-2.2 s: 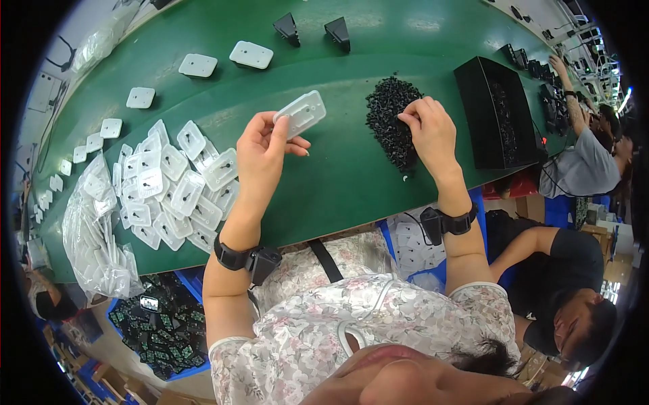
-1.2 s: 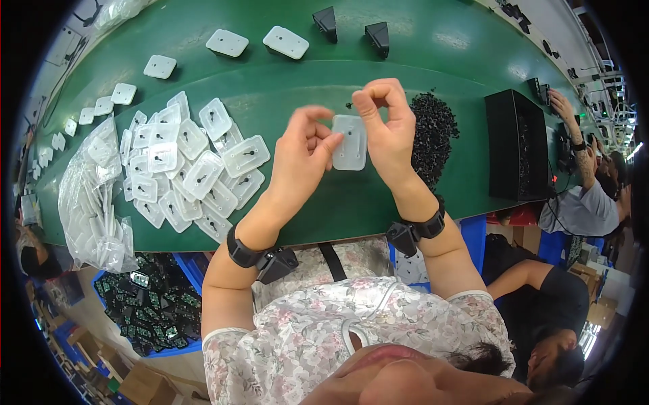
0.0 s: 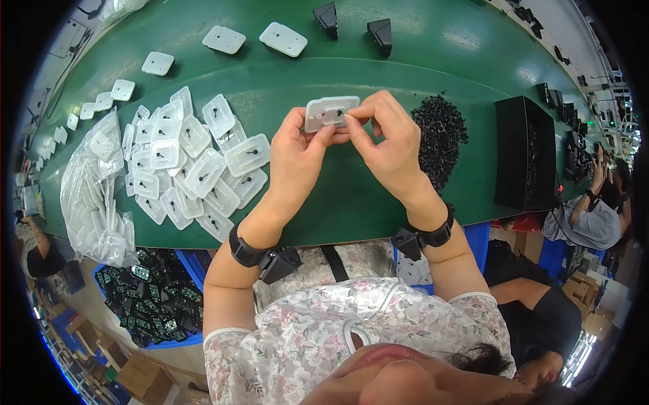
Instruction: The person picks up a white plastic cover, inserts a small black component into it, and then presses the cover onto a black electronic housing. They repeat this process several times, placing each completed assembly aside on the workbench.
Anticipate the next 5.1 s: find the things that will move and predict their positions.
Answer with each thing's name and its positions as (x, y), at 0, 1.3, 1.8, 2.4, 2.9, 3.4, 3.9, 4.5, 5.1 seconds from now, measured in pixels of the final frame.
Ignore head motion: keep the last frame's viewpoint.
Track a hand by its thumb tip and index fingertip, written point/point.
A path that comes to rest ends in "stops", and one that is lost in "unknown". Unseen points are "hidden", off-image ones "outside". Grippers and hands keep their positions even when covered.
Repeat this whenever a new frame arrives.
translucent white plastic cover: (332, 112) (347, 124) (336, 119) (329, 112) (345, 122) (327, 140) (334, 148) (327, 161) hidden
small black component: (339, 113) hidden hidden (329, 112) (330, 122) (330, 130) (330, 137) (331, 145) hidden
black electronic housing: (380, 35) (380, 35) (380, 35) (380, 35) (380, 35) (349, 29) (324, 26) (359, 110) (326, 155)
left hand: (331, 121)/(329, 112) (337, 124)/(341, 121) (326, 112)/(329, 108) (320, 108)/(316, 106) (333, 117)/(333, 111) (317, 111)/(313, 109) (352, 144)/(323, 119) (312, 152)/(323, 117) (282, 169)/(313, 137)
right hand: (353, 117)/(359, 114) (344, 129)/(355, 121) (337, 124)/(349, 113) (341, 115)/(345, 108) (344, 124)/(357, 117) (339, 29)/(326, 4) (337, 31)/(338, 4) (374, 113)/(368, 88) (348, 149)/(329, 130)

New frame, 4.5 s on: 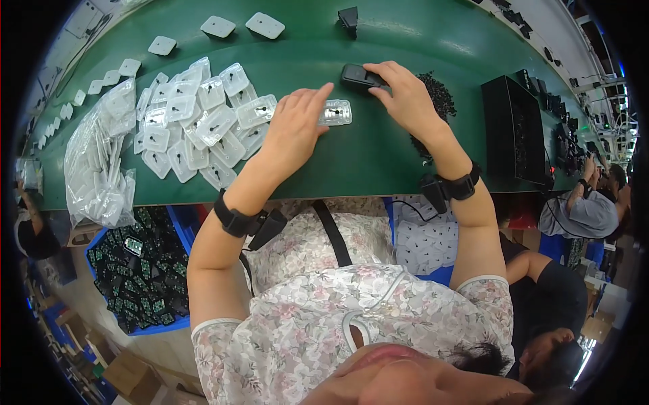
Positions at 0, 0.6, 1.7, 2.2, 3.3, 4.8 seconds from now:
translucent white plastic cover: (334, 112) hidden (376, 36) (391, 23) (369, 12) (369, 12)
black electronic housing: (362, 78) (332, 114) (371, 20) hidden (362, 20) (362, 20)
left hand: (317, 120)/(330, 86) (289, 135)/(320, 105) (348, 114)/(344, 101) (195, 119)/(193, 105) (104, 151)/(100, 156) (321, 74)/(329, 72)
right hand: (375, 89)/(369, 66) (351, 117)/(334, 99) (382, 34)/(383, 12) (390, 17)/(390, 15) (460, 67)/(456, 58) (374, 160)/(366, 137)

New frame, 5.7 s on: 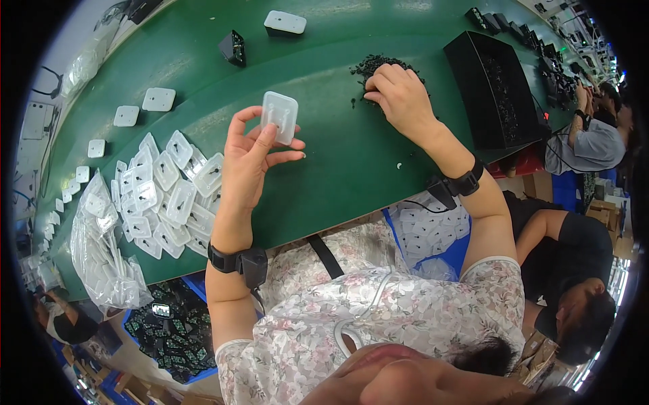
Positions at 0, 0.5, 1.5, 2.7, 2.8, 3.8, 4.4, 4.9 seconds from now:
translucent white plastic cover: (279, 117) (284, 125) (246, 117) (253, 118) (251, 120) (265, 127) (280, 152) (286, 149)
small black component: hidden hidden (272, 121) (269, 124) (268, 124) (282, 117) (297, 135) (289, 140)
black electronic housing: (232, 48) (232, 48) (232, 48) (232, 48) (232, 48) (232, 48) (253, 60) (269, 70)
left hand: (274, 121)/(276, 107) (282, 125)/(282, 105) (272, 128)/(273, 119) (273, 128)/(269, 128) (271, 128)/(269, 128) (265, 118)/(270, 114) (286, 119)/(285, 119) (311, 155)/(288, 127)
right hand: (371, 94)/(373, 89) (360, 100)/(357, 95) (285, 119)/(283, 115) (284, 118)/(293, 110) (285, 110)/(295, 100) (292, 120)/(293, 111) (218, 53)/(195, 55) (279, 87)/(284, 51)

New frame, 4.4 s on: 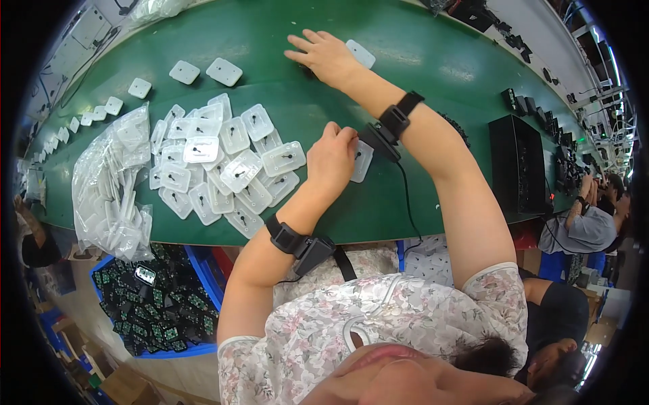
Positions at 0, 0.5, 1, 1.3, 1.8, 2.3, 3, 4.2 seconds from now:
translucent white plastic cover: (360, 161) (364, 160) (359, 175) (359, 175) (360, 163) (361, 152) (279, 69) (306, 56)
black electronic housing: (357, 80) (368, 95) (379, 128) (356, 166) (358, 159) (354, 140) hidden (308, 65)
left hand: (354, 138)/(353, 137) (362, 176)/(354, 145) (320, 167)/(331, 137) (313, 178)/(333, 149) (314, 185)/(335, 160) (330, 156)/(322, 141) (230, 192)/(217, 178) (112, 209)/(107, 208)
right hand: (311, 57)/(292, 49) (360, 109)/(377, 82) (387, 131)/(380, 108) (366, 160)/(351, 139) (364, 166)/(349, 146) (358, 139)/(351, 119) (300, 61)/(298, 50) (361, 84)/(357, 62)

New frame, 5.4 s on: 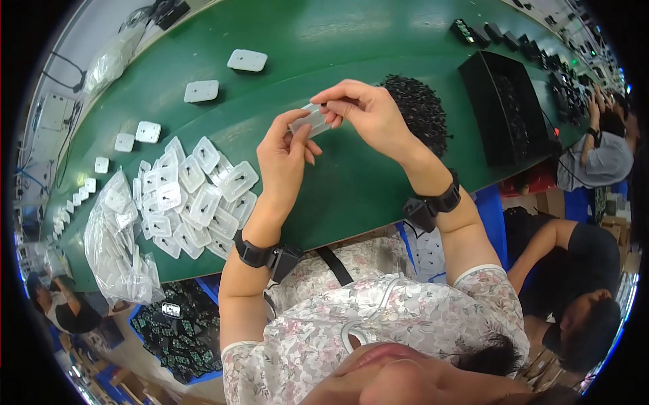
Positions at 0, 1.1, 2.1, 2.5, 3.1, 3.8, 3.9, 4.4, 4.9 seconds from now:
translucent white plastic cover: (310, 120) (345, 140) (315, 125) (318, 123) (315, 123) (324, 122) (316, 135) (308, 146) (313, 148)
small black component: (323, 104) (326, 108) (312, 127) (313, 126) (314, 127) (317, 121) (311, 130) (302, 143) (313, 149)
left hand: (307, 127)/(308, 111) (342, 149)/(342, 138) (313, 134)/(311, 118) (314, 134)/(313, 121) (308, 131)/(312, 125) (300, 125)/(300, 113) (292, 124)/(292, 117) (291, 132)/(293, 120) (144, 232)/(139, 226)
right hand: (331, 104)/(323, 102) (341, 108)/(340, 103) (325, 127)/(326, 122) (325, 126)/(330, 123) (324, 126)/(334, 113) (326, 127)/(328, 113) (335, 112)/(340, 91) (382, 89)/(387, 85) (397, 85)/(402, 81)

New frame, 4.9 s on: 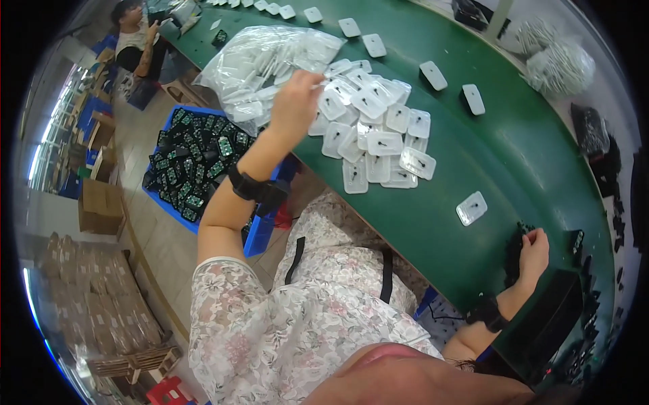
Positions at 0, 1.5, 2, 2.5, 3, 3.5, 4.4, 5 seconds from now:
black electronic housing: (220, 39) (224, 42) (230, 14) (446, 117) (522, 226) (549, 224) (495, 209) (493, 197)
left hand: (319, 88)/(322, 82) (227, 50)/(226, 42) (233, 21)/(235, 11) (419, 140)/(439, 112) (462, 199)/(481, 177) (483, 205)/(477, 179) (447, 196)/(478, 194) (444, 202)/(473, 202)
right hand: (526, 235)/(531, 237) (534, 271)/(535, 281) (543, 217)/(544, 224) (441, 146)/(447, 122) (478, 210)/(489, 192) (525, 217)/(536, 202) (474, 219)/(486, 204) (471, 223)/(480, 204)

